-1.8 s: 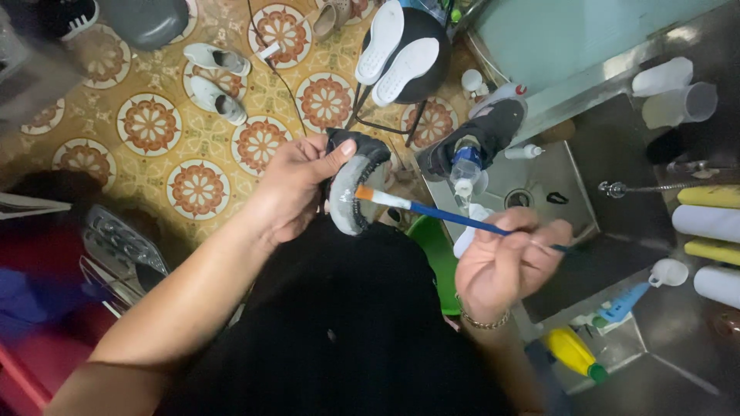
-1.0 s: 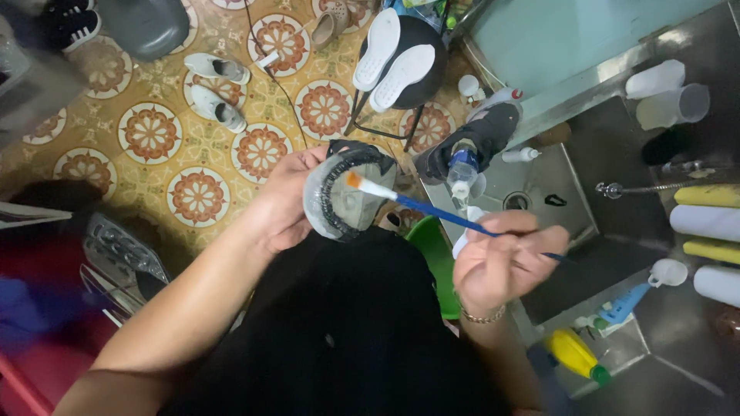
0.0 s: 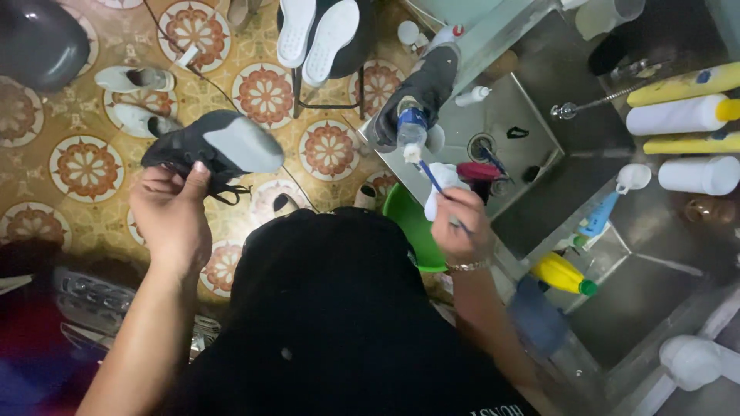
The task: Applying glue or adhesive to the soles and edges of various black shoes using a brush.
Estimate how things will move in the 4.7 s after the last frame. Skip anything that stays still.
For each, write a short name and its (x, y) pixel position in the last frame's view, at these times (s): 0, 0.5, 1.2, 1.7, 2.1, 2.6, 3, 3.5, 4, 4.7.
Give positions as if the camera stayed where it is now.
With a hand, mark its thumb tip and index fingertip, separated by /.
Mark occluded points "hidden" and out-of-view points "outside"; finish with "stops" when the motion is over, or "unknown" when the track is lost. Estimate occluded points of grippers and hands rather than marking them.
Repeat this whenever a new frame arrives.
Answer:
black sneaker with grey toe: (214, 148) (209, 146) (250, 143) (279, 165) (292, 182) (288, 188) (284, 189) (283, 187) (288, 192) (289, 190)
blue-handled paintbrush: (437, 187) (414, 186) (482, 196) (509, 201) (462, 201) (457, 165) (433, 203) (412, 207) (420, 197) (429, 178)
left hand: (204, 166)/(191, 176) (183, 168)/(178, 182) (244, 159)/(234, 141) (262, 175)/(262, 165) (269, 192)/(277, 173) (265, 203)/(270, 185) (259, 205)/(267, 187) (260, 205)/(267, 186) (261, 207)/(270, 190) (255, 202)/(264, 191)
right hand: (443, 193)/(451, 200) (411, 174)/(408, 166) (495, 199)/(511, 204) (556, 219)/(558, 217) (515, 209)/(523, 204) (533, 187)/(520, 186) (475, 197)/(525, 192) (459, 199)/(487, 201) (477, 193)/(498, 190) (492, 182)/(492, 181)

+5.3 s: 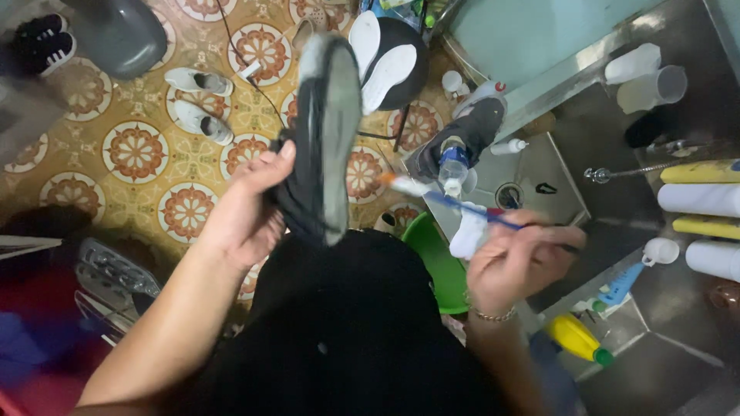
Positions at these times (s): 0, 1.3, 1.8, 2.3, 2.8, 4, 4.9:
black sneaker with grey toe: (320, 141) (282, 131) (302, 137) (358, 153) (378, 177) (367, 174) (363, 168)
blue-handled paintbrush: (474, 211) (454, 216) (489, 229) (522, 246) (532, 244) (490, 231) (485, 229)
left hand: (292, 153)/(297, 162) (262, 164)/(269, 142) (275, 157)/(277, 150) (338, 154)/(332, 156) (360, 164)/(372, 160) (344, 171)/(355, 158) (338, 176)/(347, 159)
right hand: (516, 222)/(534, 224) (449, 203)/(448, 196) (488, 233)/(500, 239) (536, 251)/(543, 257) (581, 272)/(580, 273) (546, 240)/(562, 235) (518, 247)/(555, 243)

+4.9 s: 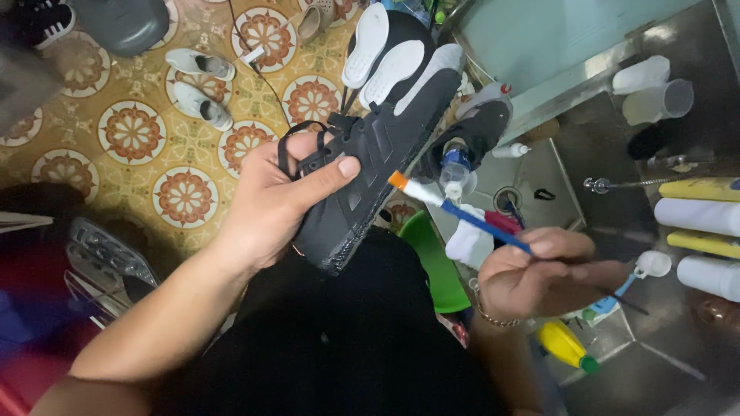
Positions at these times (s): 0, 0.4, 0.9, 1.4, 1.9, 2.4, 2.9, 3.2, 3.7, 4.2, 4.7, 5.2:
black sneaker with grey toe: (376, 162) (377, 167) (372, 167) (370, 170) (367, 168) (367, 162) (364, 154) (378, 173) (376, 171) (343, 144) (331, 137) (320, 133)
blue-handled paintbrush: (497, 233) (511, 235) (503, 240) (497, 240) (503, 248) (501, 240) (495, 229) (458, 212) (474, 207) (472, 251) (459, 269) (454, 274)
left hand: (350, 168)/(360, 151) (349, 165)/(362, 150) (343, 164)/(359, 153) (346, 171)/(357, 155) (345, 174)/(354, 157) (346, 167)/(355, 149) (342, 159)/(351, 142) (343, 157)/(364, 155) (332, 154)/(356, 156) (312, 140)/(331, 134) (312, 148)/(318, 135) (303, 139)/(306, 127)
right hand: (529, 254)/(571, 253) (548, 253)/(587, 266) (534, 252)/(575, 253) (527, 252)/(561, 250) (543, 251)/(592, 260) (528, 258)/(569, 249) (519, 238)/(549, 238) (515, 221)/(535, 214) (516, 215)/(542, 222) (518, 248)/(541, 260) (497, 278)/(534, 271) (484, 282)/(522, 271)

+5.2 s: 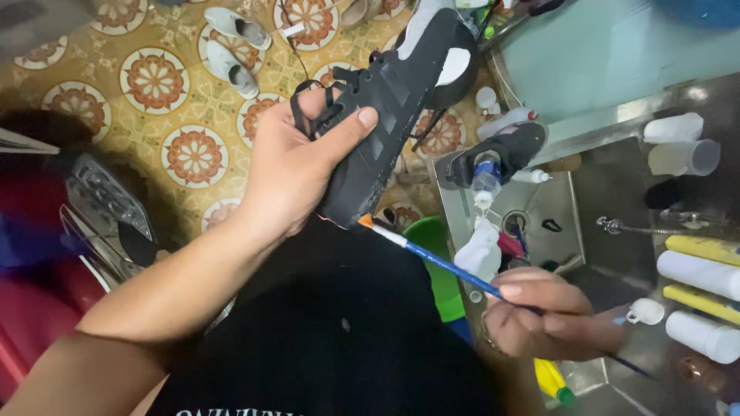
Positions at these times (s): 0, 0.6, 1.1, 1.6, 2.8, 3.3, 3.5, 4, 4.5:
black sneaker with grey toe: (387, 116) (397, 134) (399, 157) (392, 160) hidden hidden (401, 102) (364, 87) (406, 100)
blue-handled paintbrush: (483, 285) (513, 238) (512, 218) (476, 258) outside hidden hidden hidden hidden
small white bottle cap: (475, 296) (475, 296) (475, 296) (475, 296) (475, 296) (475, 296) (475, 296) (475, 296) (517, 342)
left hand: (369, 118)/(373, 107) (366, 119)/(383, 120) (360, 138)/(381, 138) (356, 143)/(379, 142) unknown
right hand: (514, 299)/(557, 296) (548, 273)/(569, 275) (552, 273)/(576, 283) (516, 296)/(553, 309) outside outside unknown

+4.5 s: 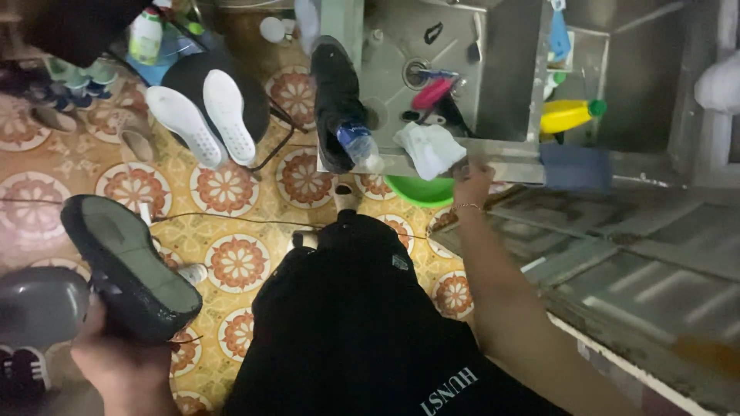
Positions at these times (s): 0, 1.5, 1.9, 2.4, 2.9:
black sneaker with grey toe: (129, 270) (147, 314) (86, 334) (3, 299) outside
small white bottle cap: (465, 170) (330, 180) (271, 170) (220, 147) hidden
left hand: (95, 298)/(111, 264) (117, 341)/(127, 315) (51, 361)/(62, 344) outside outside
right hand: (456, 172)/(468, 165) (340, 191)/(334, 180) (299, 180)/(278, 164) (265, 162)/(244, 139) (224, 131)/(202, 99)

